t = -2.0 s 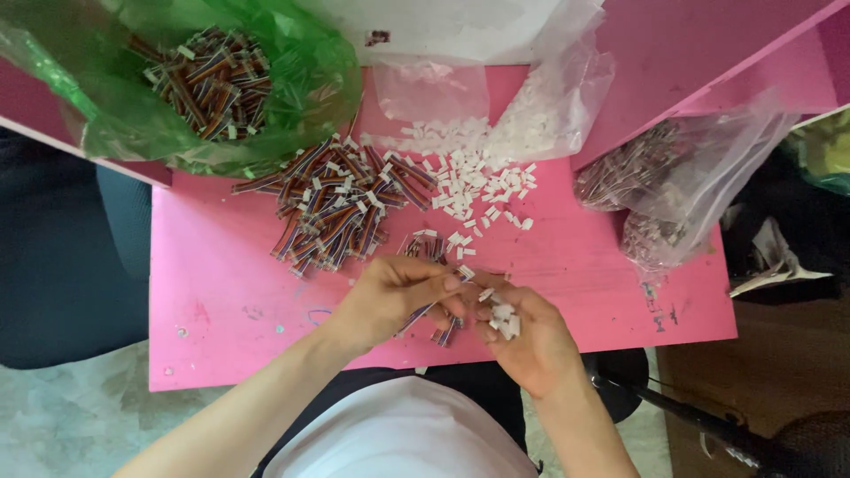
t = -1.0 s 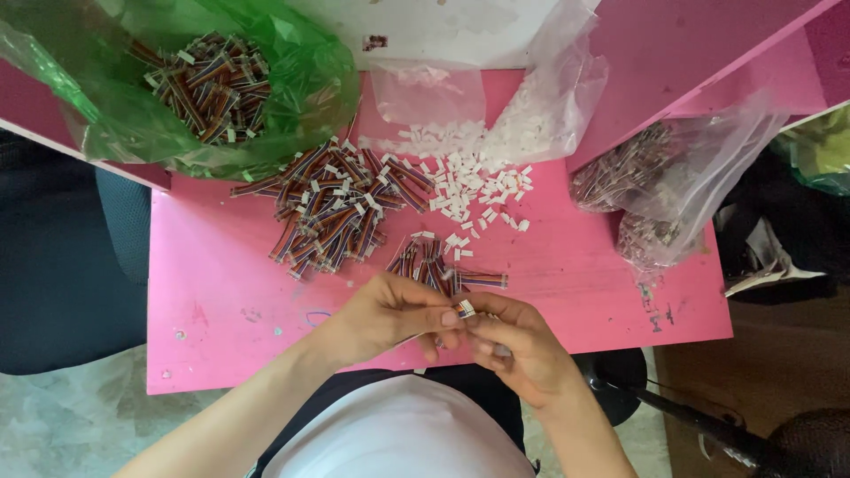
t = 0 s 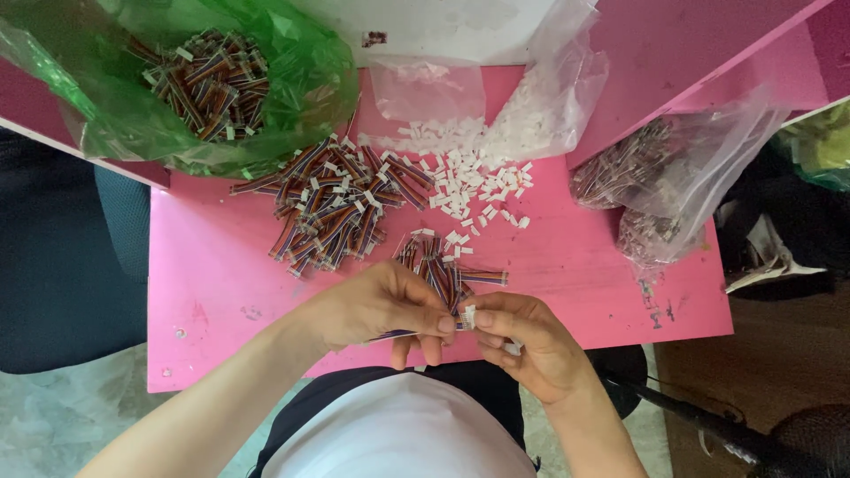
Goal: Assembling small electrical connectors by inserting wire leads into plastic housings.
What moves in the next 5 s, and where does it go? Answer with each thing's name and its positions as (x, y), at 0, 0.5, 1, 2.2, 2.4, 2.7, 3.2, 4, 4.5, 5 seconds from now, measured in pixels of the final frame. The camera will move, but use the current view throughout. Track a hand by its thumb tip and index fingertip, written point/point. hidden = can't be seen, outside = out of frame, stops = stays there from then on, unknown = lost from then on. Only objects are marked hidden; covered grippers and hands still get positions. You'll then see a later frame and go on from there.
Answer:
multicolored wire lead: (416, 328) (416, 326) (418, 320) (430, 301) (408, 281) hidden hidden hidden hidden hidden
small white connector housing: (469, 316) (469, 315) (468, 316) (457, 300) (442, 281) hidden hidden hidden hidden hidden
multicolored wire lead: hidden hidden hidden (453, 321) (453, 321) (453, 321) (451, 310) (444, 280) (429, 299) (428, 308)
handful of white connector housings: (513, 348) (514, 347) (517, 349) (491, 317) hidden hidden hidden hidden hidden hidden
left hand: (445, 326)/(445, 339) (447, 323)/(446, 335) (451, 325)/(447, 335) (438, 309)/(435, 310) (419, 298)/(428, 297) (402, 267)/(403, 239) (430, 316)/(429, 315) (443, 279)/(450, 288) (443, 280)/(459, 287) (452, 286)/(463, 296)
right hand: (486, 318)/(469, 309) (489, 316)/(468, 307) (486, 321)/(473, 306) (457, 310)/(452, 301) (473, 288)/(461, 288) (456, 317)/(469, 328) (444, 329)/(454, 331) (440, 322)/(445, 337) (488, 307)/(469, 308) (478, 272)/(460, 281)

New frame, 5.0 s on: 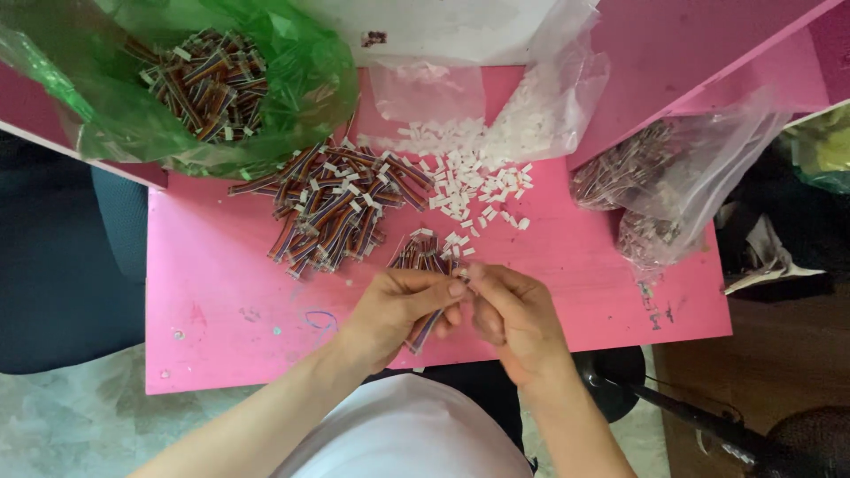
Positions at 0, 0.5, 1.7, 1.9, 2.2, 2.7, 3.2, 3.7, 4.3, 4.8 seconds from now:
multicolored wire lead: (433, 316) (425, 333) (429, 342) (421, 338) (423, 333) (418, 329) (419, 327) (422, 322) (431, 311) (426, 306)
small white connector housing: hidden (472, 314) (470, 326) (470, 325) (469, 325) (467, 324) (468, 322) (469, 324) (461, 308) (456, 309)
handful of white connector housings: hidden (500, 331) (514, 350) (513, 349) (511, 349) (513, 350) (512, 325) (516, 334) (503, 317) (498, 314)
left hand: (454, 289)/(464, 299) (451, 329)/(457, 336) (445, 340)/(449, 348) (444, 333)/(448, 343) (447, 335)/(447, 345) (447, 335)/(444, 345) (445, 326)/(442, 337) (448, 327)/(445, 336) (450, 316)/(441, 330) (436, 321)/(434, 330)
right hand: (480, 275)/(462, 284) (486, 302)/(472, 294) (488, 326)/(471, 313) (488, 328)/(472, 312) (488, 327)/(472, 314) (487, 325)/(471, 312) (482, 329)/(469, 311) (484, 325)/(468, 310) (465, 316)/(462, 305) (461, 319)/(457, 304)

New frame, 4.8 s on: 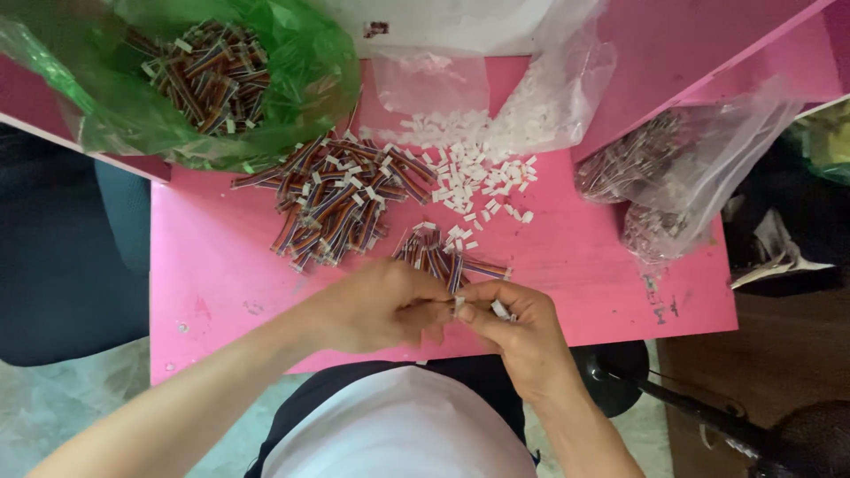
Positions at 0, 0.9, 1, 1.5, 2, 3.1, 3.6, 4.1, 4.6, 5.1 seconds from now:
multicolored wire lead: hidden (455, 287) (455, 287) (456, 282) (476, 307) (469, 333) (451, 293) (441, 315) (441, 328) (432, 335)
small white connector housing: hidden hidden hidden hidden hidden hidden hidden (481, 293) (479, 306) (480, 321)
handful of white connector housings: (502, 311) hidden hidden hidden hidden hidden (506, 316) (514, 323) hidden hidden
left hand: (439, 317)/(438, 326) (417, 303)/(385, 287) (418, 299)/(396, 286) (451, 296)/(436, 310) (426, 252)/(445, 273) (493, 320)/(505, 328) (465, 287)/(478, 300) (461, 302)/(472, 312) (464, 317)/(478, 321) (464, 336)/(470, 350)
right hand: (465, 315)/(461, 300) (496, 274)/(479, 286) (481, 286)/(471, 301) (460, 315)/(461, 325) (496, 330)/(504, 344) (502, 280)/(485, 282) (511, 292)/(488, 269) (505, 298)/(494, 285) (493, 311)/(484, 304) (493, 322)/(469, 305)

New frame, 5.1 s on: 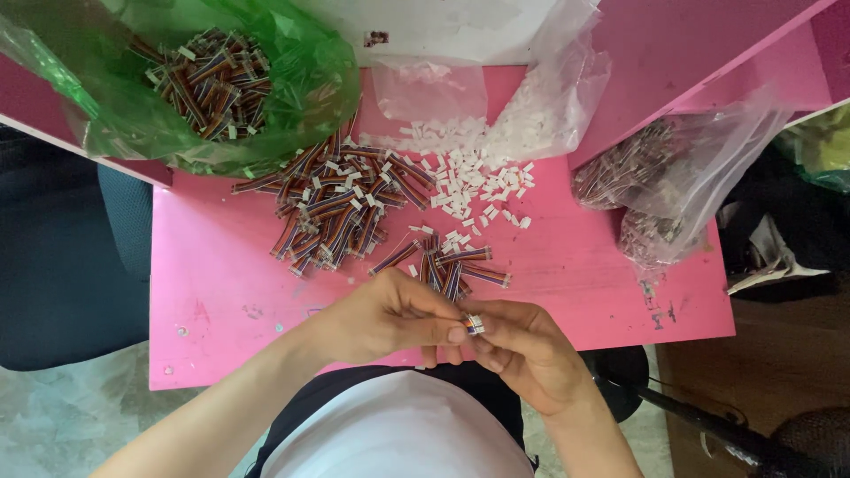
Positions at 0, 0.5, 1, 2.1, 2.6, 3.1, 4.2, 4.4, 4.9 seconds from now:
multicolored wire lead: (428, 336) (412, 338) (409, 337) (423, 329) (431, 316) (432, 307) (431, 306) (433, 302) (439, 296)
small white connector housing: (475, 323) (473, 327) (472, 327) (470, 324) (467, 314) (471, 309) (460, 308) (459, 304) (464, 293)
left hand: (459, 337)/(466, 351) (449, 337)/(447, 351) (448, 337)/(445, 353) (453, 333)/(444, 345) (450, 324)/(438, 336) (440, 317)/(436, 321) (440, 315)/(433, 314) (438, 310)/(433, 311) (447, 305)/(446, 286)
right hand: (489, 323)/(465, 307) (489, 331)/(474, 314) (493, 329)/(474, 312) (488, 326)/(472, 311) (471, 324)/(466, 311) (476, 317)/(473, 303) (464, 318)/(459, 301) (461, 313)/(457, 301) (471, 306)/(466, 291)

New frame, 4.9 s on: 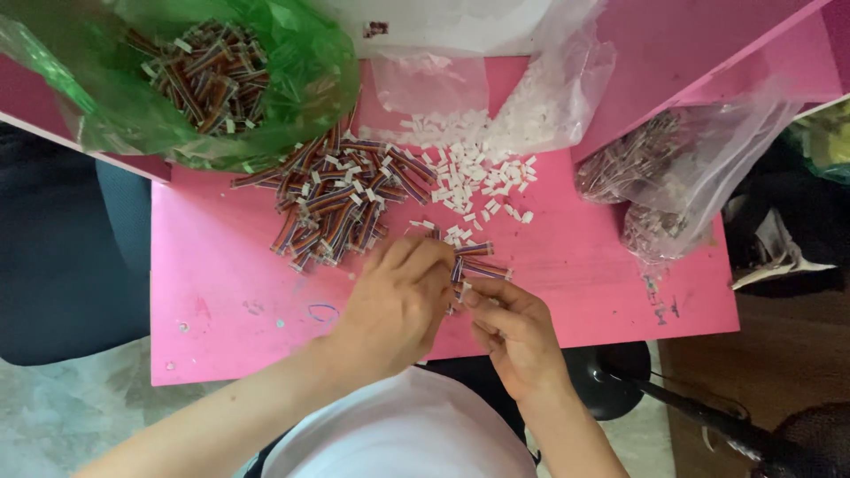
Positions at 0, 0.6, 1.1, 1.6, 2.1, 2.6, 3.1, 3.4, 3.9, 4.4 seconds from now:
green plastic bag of wire leads: (206, 81) (206, 81) (206, 81) (206, 81) (206, 81) (206, 81) (206, 81) (206, 81) (239, 133) (224, 123)
large bunch of wire leads with connectors: (335, 194) (335, 194) (335, 194) (335, 194) (335, 194) (330, 182) (328, 173) (288, 154) (246, 138) hidden
left hand: (447, 302)/(447, 283) (440, 300)/(441, 283) (438, 307)/(438, 301) (437, 300)/(438, 289) (368, 276)/(362, 185) (335, 218)/(357, 156) (314, 191)/(339, 145) (305, 206)/(285, 138) (235, 127)/(251, 123) (172, 100)/(194, 89)
right hand: (471, 303)/(467, 288) (468, 304)/(463, 290) (463, 304)/(461, 290) (462, 303)/(455, 288) (506, 304)/(496, 322) (509, 299)/(495, 317) (500, 208)/(489, 227) (372, 94)/(386, 113) (338, 69)/(332, 66) (365, 58)/(344, 54)

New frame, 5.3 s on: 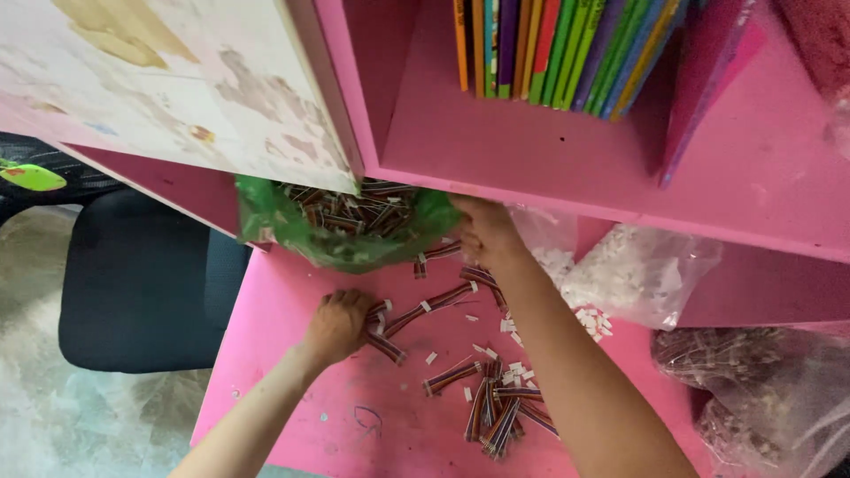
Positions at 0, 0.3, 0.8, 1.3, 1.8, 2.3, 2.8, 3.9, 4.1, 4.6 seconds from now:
green plastic bag of wire leads: (345, 220) (338, 225) (338, 225) (338, 225) (338, 225) (338, 225) (338, 225) (343, 233) (315, 234) (314, 226)
small bunch of wire leads with connectors: (373, 315) (374, 304) (407, 261) (418, 256) (404, 288) (438, 223) (448, 296) (337, 265) (318, 208) hidden
few multicolored wire leads: (481, 279) (481, 279) (481, 279) (481, 279) (478, 278) (461, 284) (454, 311) hidden hidden hidden
left hand: (367, 324)/(369, 301) (377, 314)/(372, 295) (409, 275)/(404, 252) (416, 267)/(407, 256) (405, 301)/(396, 273) (435, 247)/(423, 234) (434, 308)/(425, 283) (340, 231)/(351, 227) (298, 182)/(312, 181) (430, 354)/(431, 337)
right hand: (453, 199)/(453, 209) (456, 163)/(466, 192) (479, 173)/(479, 197) (493, 232)/(506, 247) (494, 291)/(500, 286) (459, 292)/(470, 291) (448, 310)/(454, 309) (415, 212)/(408, 214) (449, 207)/(443, 217) (514, 347)/(506, 345)

